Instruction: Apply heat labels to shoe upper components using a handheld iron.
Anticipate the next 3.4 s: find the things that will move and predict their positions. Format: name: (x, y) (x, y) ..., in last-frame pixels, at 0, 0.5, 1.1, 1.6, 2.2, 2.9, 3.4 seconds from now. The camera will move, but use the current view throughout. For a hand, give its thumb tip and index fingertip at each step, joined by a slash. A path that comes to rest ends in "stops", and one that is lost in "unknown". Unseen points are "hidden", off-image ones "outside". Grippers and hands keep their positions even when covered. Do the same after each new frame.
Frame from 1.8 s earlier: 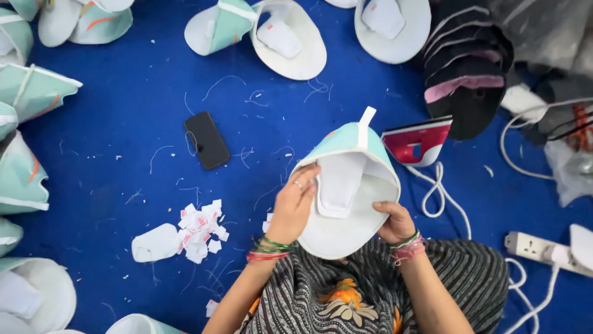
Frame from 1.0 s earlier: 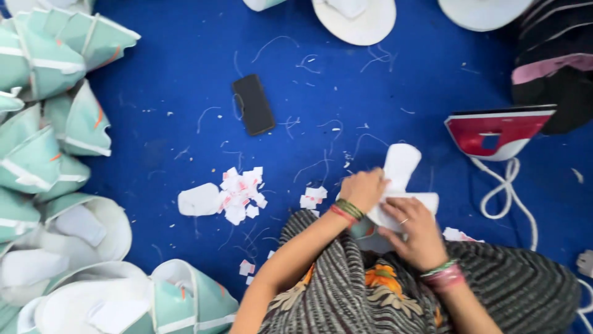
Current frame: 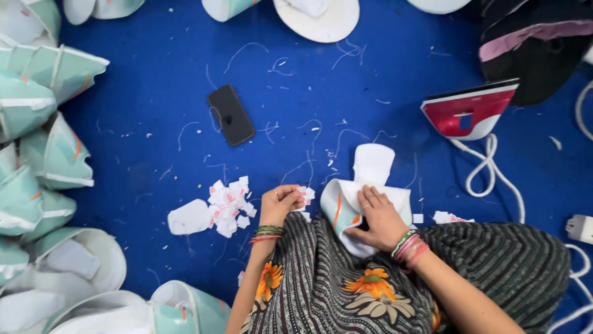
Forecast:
red and white iron: (469, 111) (469, 111) (469, 111) (469, 111) (401, 130) (393, 144) (400, 146)
small white label with red print: (305, 195) (362, 154) (366, 159) (366, 155) (367, 151) hidden hidden
left hand: (295, 191)/(298, 188) (360, 153)/(359, 150) (356, 173)/(365, 157) (354, 180)/(367, 155) (350, 174)/(365, 152) (387, 222)/(378, 179) (387, 224)/(377, 180)
right hand: (350, 228)/(361, 191) (358, 205)/(376, 161) (360, 204)/(370, 155) (372, 186)/(384, 154) (389, 134)/(413, 114) (361, 152)/(379, 145) (372, 155)/(389, 142)

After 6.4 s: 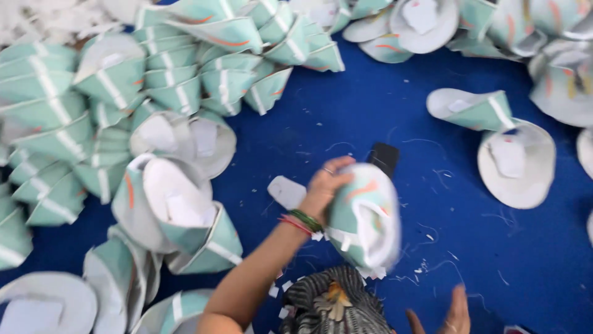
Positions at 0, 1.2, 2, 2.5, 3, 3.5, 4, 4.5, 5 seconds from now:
red and white iron: hidden outside outside outside outside outside outside (521, 305) (535, 298)
mint and white shoe upper: (363, 218) outside (449, 308) (418, 309) (419, 319) (422, 319) (419, 323) (419, 324) (424, 322)
small white label with red print: hidden hidden (380, 265) (429, 261) (457, 288) (457, 288) (455, 288) hidden hidden
left hand: (347, 175)/(348, 163) (487, 323)/(467, 326) (382, 255)/(382, 254) (427, 255)/(431, 255) (456, 283)/(457, 283) (427, 300)/(459, 286) (425, 293)/(453, 286) (431, 294)/(456, 290) (436, 304)/(448, 292)

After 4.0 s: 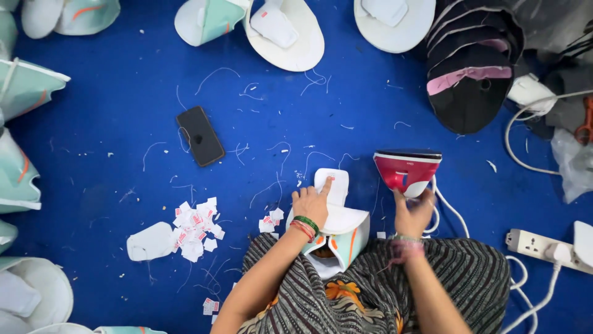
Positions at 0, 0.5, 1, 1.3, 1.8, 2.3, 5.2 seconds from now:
red and white iron: (407, 172) (360, 174) (363, 163) (360, 172) (357, 164) (358, 171) (421, 170)
left hand: (318, 202)/(329, 177) (322, 199)/(332, 178) (329, 204)/(329, 186) (362, 239)/(351, 205) (355, 237)/(352, 204) (355, 237)/(352, 200) (306, 184)/(313, 178)
right hand: (397, 190)/(421, 187) (339, 175)/(358, 161) (341, 169)/(363, 163) (340, 178)/(356, 166) (335, 174)/(352, 165) (340, 176)/(355, 161) (383, 221)/(365, 213)

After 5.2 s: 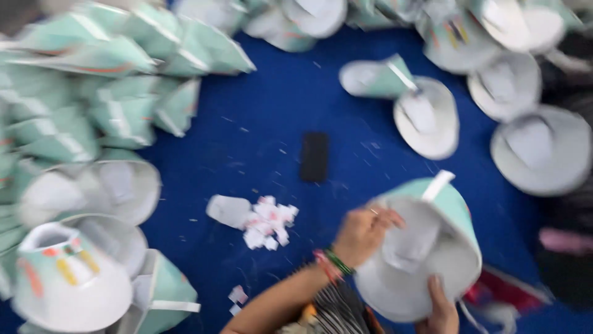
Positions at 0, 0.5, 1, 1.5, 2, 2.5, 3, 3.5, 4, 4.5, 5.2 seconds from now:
mint and white shoe upper: (419, 250) (421, 270) (406, 298) (409, 291) (404, 290) (399, 291) (402, 293) (370, 291) (394, 305) stops
small white label with red print: hidden hidden hidden hidden (347, 252) (350, 252) (354, 253) (401, 254) (431, 266) (426, 264) (424, 264)
left hand: (394, 222)/(400, 222) (418, 274)/(400, 264) (359, 245)/(360, 242) (339, 257)/(333, 255) (340, 252)/(343, 245) (340, 247)/(349, 244) (347, 247)/(351, 248) (396, 245)/(400, 246) (427, 261)/(431, 261) (413, 268)/(421, 263) (393, 276)/(419, 263)
right hand: (442, 305)/(424, 288) (463, 291)/(446, 285) (393, 329)/(402, 297) (405, 299)/(404, 279) (397, 302)/(398, 278) (389, 305)/(391, 279) (390, 306)/(393, 281) (372, 295)/(372, 288) (398, 306)/(430, 281) (396, 309)/(427, 268) (479, 295)/(496, 305)

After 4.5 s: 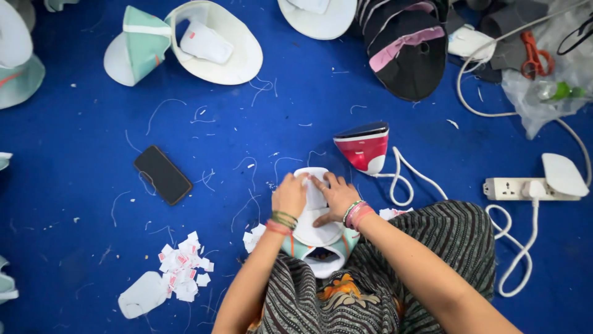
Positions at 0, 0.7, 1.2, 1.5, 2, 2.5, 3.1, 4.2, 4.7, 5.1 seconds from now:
red and white iron: (363, 148) (359, 149) (335, 169) (325, 165) (327, 176) (312, 170) (314, 164) hidden hidden hidden
mint and white shoe upper: outside outside outside outside outside outside outside outside outside (111, 280)
left hand: (305, 186)/(308, 175) (299, 203)/(307, 176) (303, 199)/(307, 177) (334, 242)/(316, 209) (337, 237)/(318, 204) (339, 239)/(320, 205) (338, 234)/(319, 199) (153, 166)/(134, 151) outside (36, 333)/(51, 306)
right hand: (317, 229)/(312, 177) (355, 162)/(369, 157) (308, 177)/(326, 165) (302, 171)/(319, 156) (305, 187)/(320, 172) (291, 183)/(298, 171) (288, 176)/(299, 161) unknown

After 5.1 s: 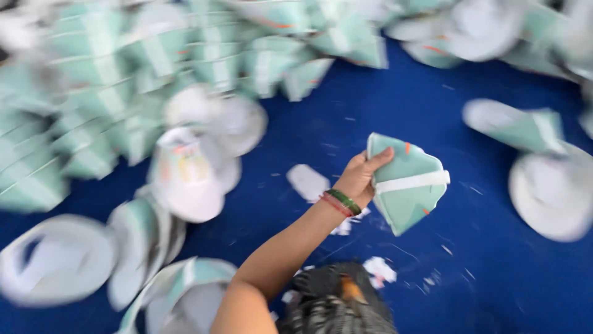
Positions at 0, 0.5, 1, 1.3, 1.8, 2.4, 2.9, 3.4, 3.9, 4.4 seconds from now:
mint and white shoe upper: (406, 184) (504, 282) (494, 299) outside outside (452, 332) (452, 331) (454, 333) outside (451, 330)
left hand: (392, 157)/(398, 158) (481, 251)/(493, 246) (479, 296)/(479, 285) (483, 315)/(462, 311) (454, 319)/(458, 308) outside/(467, 317) outside/(470, 320) outside/(471, 321) outside/(473, 322) outside/(465, 322)

